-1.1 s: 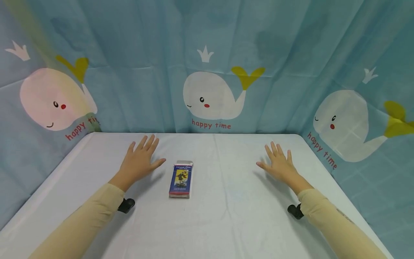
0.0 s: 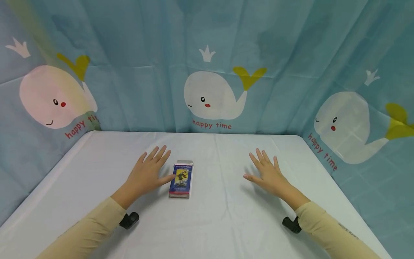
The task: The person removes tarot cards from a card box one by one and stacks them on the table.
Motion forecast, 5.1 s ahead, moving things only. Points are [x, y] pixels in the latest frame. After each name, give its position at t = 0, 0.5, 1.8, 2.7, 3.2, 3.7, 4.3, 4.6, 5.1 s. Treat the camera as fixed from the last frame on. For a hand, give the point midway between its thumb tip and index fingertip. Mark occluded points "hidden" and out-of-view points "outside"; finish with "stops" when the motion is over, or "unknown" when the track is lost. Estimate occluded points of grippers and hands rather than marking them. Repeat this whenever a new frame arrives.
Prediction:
blue tarot card box: [181, 180] [181, 180] [182, 179] [183, 179] [185, 178] [186, 178] [189, 177] [192, 177] [196, 178]
left hand: [166, 164] [171, 171] [179, 177] [180, 179] [179, 181] [180, 181] [181, 181] [184, 179] [190, 180]
right hand: [244, 165] [236, 171] unknown

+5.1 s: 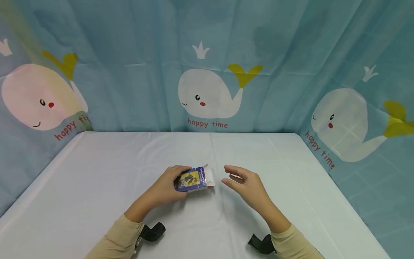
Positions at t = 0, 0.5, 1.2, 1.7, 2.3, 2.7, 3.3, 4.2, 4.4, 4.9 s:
blue tarot card box: [191, 179] [194, 182] [198, 185] [201, 188] [199, 186] [198, 186] [197, 185] [195, 185] stops
tarot card with red and gray figure: hidden hidden hidden hidden [221, 186] [222, 187] [223, 186] [225, 185] [227, 184] [231, 181]
left hand: [185, 181] [188, 183] [193, 186] [196, 188] [195, 187] [195, 187] [192, 186] [191, 185] stops
right hand: [219, 176] [216, 180] [213, 185] [215, 187] [218, 183] [220, 180] [228, 176] [233, 177] [236, 176] [243, 172]

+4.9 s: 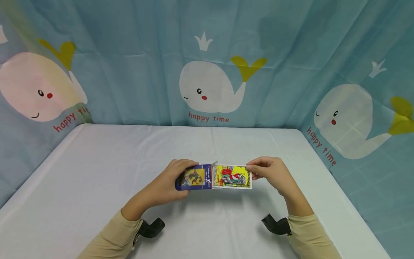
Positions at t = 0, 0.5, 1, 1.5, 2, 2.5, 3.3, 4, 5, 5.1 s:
tarot card with red and gray figure: [232, 176] [237, 172] [240, 167] [244, 162] [246, 159] [248, 158] [247, 159] [246, 162] [244, 164] [244, 165]
right hand: [244, 168] [249, 166] [254, 162] [258, 159] [259, 161] [259, 161] [255, 165] [252, 168] [250, 174] [250, 174]

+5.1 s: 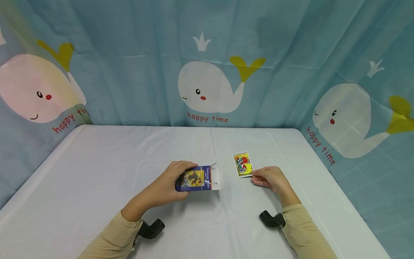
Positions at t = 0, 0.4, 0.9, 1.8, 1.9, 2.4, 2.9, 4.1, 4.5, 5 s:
blue tarot card box: [194, 178] [194, 179] [194, 179] [194, 179] [195, 179] [195, 180] [195, 180] [198, 183] stops
right hand: [249, 174] [249, 174] [249, 175] [247, 168] [244, 168] [234, 171] [229, 173] [216, 181] stops

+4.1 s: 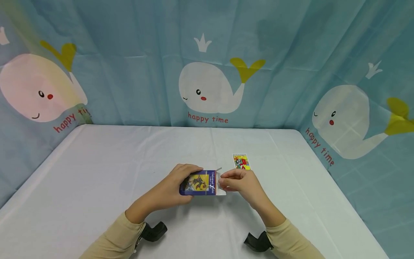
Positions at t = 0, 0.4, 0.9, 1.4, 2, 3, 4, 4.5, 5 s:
tarot card with dark green and yellow picture: hidden hidden [220, 184] [221, 183] [222, 181] [226, 181] [230, 183] [233, 185] [236, 175]
right hand: [216, 181] [215, 182] [216, 183] [220, 177] [225, 173] [233, 170] [241, 177] [243, 182] [250, 175]

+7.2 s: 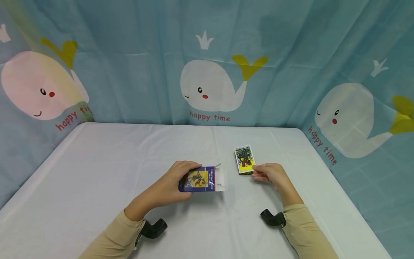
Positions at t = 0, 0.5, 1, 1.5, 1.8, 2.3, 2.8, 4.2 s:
right hand: [250, 169] [250, 172] [251, 174] [251, 176] [251, 176] [250, 175] [250, 176] [240, 168]

